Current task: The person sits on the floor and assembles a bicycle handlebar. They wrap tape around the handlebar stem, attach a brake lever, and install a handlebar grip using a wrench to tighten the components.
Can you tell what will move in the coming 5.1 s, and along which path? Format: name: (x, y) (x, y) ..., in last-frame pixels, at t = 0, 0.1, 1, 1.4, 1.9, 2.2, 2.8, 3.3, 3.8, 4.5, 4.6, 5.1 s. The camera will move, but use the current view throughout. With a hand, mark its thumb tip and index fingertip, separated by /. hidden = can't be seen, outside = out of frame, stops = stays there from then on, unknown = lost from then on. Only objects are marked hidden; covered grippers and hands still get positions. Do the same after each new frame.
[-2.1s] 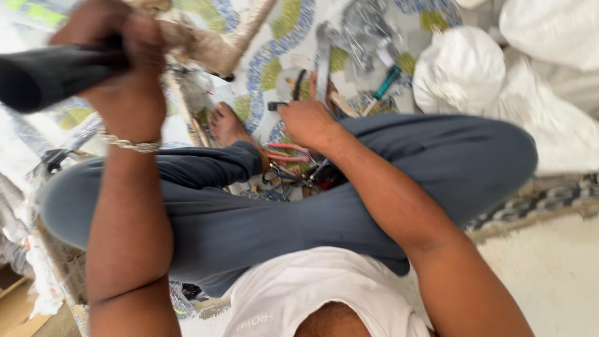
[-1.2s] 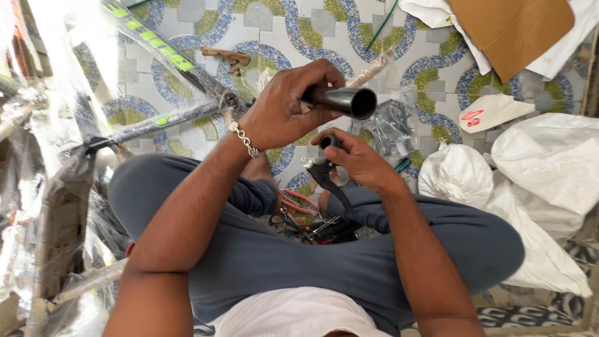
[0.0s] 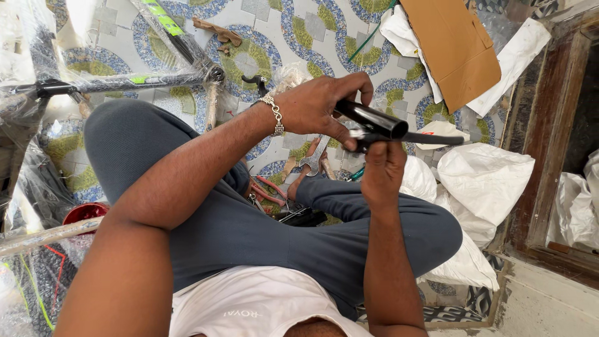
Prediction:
black handlebar partly wrapped in paper and plastic: (299, 84) (299, 78) (295, 73) (292, 66) (290, 75) (298, 83) (309, 85) (316, 98) (319, 102) (322, 116) (318, 119) (315, 123)
black brake lever with silver adjuster: (393, 139) (402, 140) (491, 163) (451, 117) (423, 91) (468, 99) (471, 131) (390, 184) (474, 187) (442, 213) (435, 216) (430, 222)
left hand: (352, 148)/(359, 103) (358, 134)/(356, 97) (359, 114)/(338, 104) (371, 116)/(359, 108) (366, 110)/(353, 109) (375, 128)/(361, 118) (376, 149)/(363, 126) (369, 155)/(359, 138) (376, 173)/(360, 149) (373, 204)/(363, 181) (372, 208)/(360, 186) (372, 212)/(362, 191)
right hand: (377, 143)/(368, 125) (399, 150)/(377, 137) (413, 163)/(425, 118) (390, 124)/(394, 89) (400, 108)/(394, 88) (483, 113)/(437, 104) (490, 179)/(440, 125) (392, 166)/(445, 141) (450, 197)/(436, 178) (428, 213)/(408, 206) (425, 215)/(406, 206) (422, 222)/(405, 213)

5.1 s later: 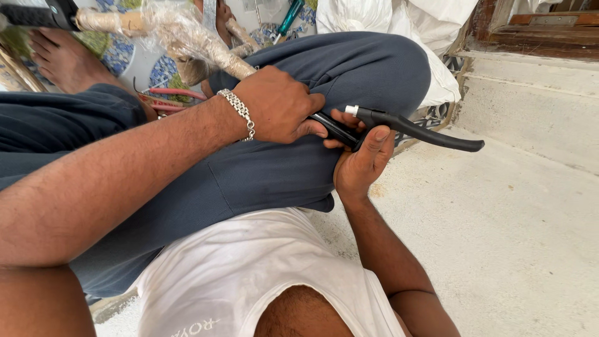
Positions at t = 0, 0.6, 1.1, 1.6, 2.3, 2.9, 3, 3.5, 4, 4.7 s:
black handlebar partly wrapped in paper and plastic: (195, 39) (195, 44) (204, 47) (202, 51) (196, 48) (119, 34) stops
black brake lever with silver adjuster: (393, 124) (391, 145) (387, 152) (374, 160) (381, 113) (290, 51) (264, 27) (260, 5) outside outside
left hand: (324, 136)/(304, 109) (325, 145)/(300, 121) (328, 148)/(307, 122) (326, 147)/(305, 125) (322, 146)/(298, 125) (286, 69)/(303, 58) (268, 38)/(286, 31) (277, 39)/(273, 7) (191, 5)/outside (153, 20)/outside
right hand: (384, 130)/(361, 120) (372, 147)/(361, 131) (342, 133)/(353, 132) (325, 133)/(349, 133) (387, 122)/(354, 118) (315, 79)/(309, 75) (369, 84)/(362, 74) (327, 118)/(325, 115) (291, 146)/(292, 138) (272, 145)/(251, 131)

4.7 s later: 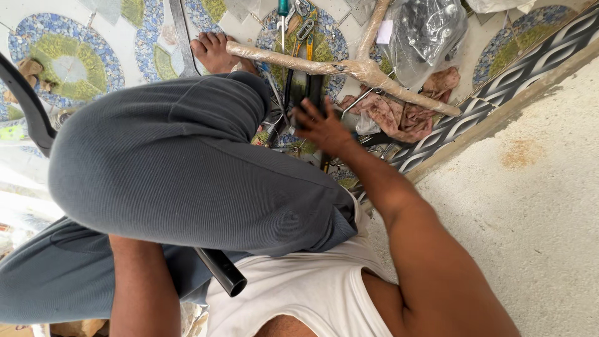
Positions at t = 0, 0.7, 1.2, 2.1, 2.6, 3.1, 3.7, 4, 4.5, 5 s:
black brake lever with silver adjuster: (30, 108) (14, 101) (26, 130) (39, 156) (39, 213) (53, 232) (41, 226) (3, 256) outside outside
red Y-shaped hex wrench: hidden hidden hidden outside (261, 112) (289, 126) (292, 114) (267, 87) (259, 77) (252, 75)
left hand: (127, 139)/(109, 130) (127, 132)/(106, 119) (71, 148)/(53, 128) (69, 179)/(52, 148) (91, 234)/(41, 215) (88, 234)/(17, 235) (80, 227)/(10, 237) (51, 250)/outside (30, 243)/outside (41, 232)/outside
right hand: (324, 136)/(295, 133) (320, 104)/(322, 85) (306, 93)/(299, 80) (286, 117)/(301, 56) (92, 246)/(60, 247) (114, 240)/(105, 225) (93, 229)/(65, 204) (78, 254)/(80, 179) (92, 257)/(79, 213) (92, 257)/(57, 231)

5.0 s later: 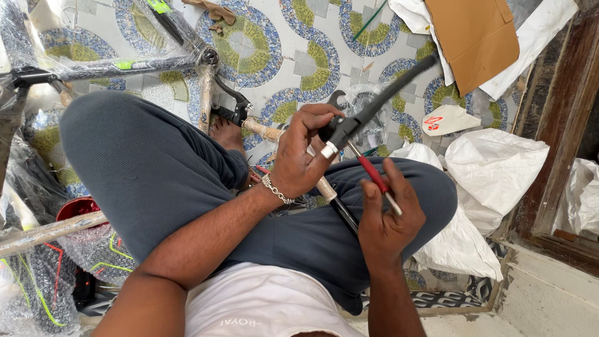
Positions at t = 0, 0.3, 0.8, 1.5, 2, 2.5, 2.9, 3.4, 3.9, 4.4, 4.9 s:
black handlebar partly wrapped in paper and plastic: (279, 137) (279, 137) (279, 137) (279, 137) (279, 137) (336, 152) (336, 152) (335, 152) (331, 150) stops
black brake lever with silver adjuster: (360, 120) (349, 107) (352, 105) (339, 98) (465, 184) (473, 262) (459, 256) (450, 252) (449, 252) (416, 277) (447, 256)
red Y-shaped hex wrench: (373, 174) (377, 162) (365, 171) (358, 136) stops
left hand: (339, 143)/(326, 120) (336, 137)/(320, 113) (334, 137)/(322, 113) (326, 122)/(334, 115) (371, 204)/(374, 168) (374, 233)/(369, 207) (374, 234)/(370, 209) (381, 244)/(366, 217) (384, 245)/(368, 216) (376, 250)/(364, 226) (386, 251)/(365, 220)
right hand: (368, 184)/(386, 164) (374, 187)/(383, 174) (372, 173)/(368, 170) (376, 143)/(377, 135) (445, 175)/(423, 185) (456, 250)/(432, 252) (429, 245)/(422, 233) (428, 239)/(417, 232) (425, 230)/(412, 236) (379, 259)/(393, 258) (426, 237)/(411, 242)

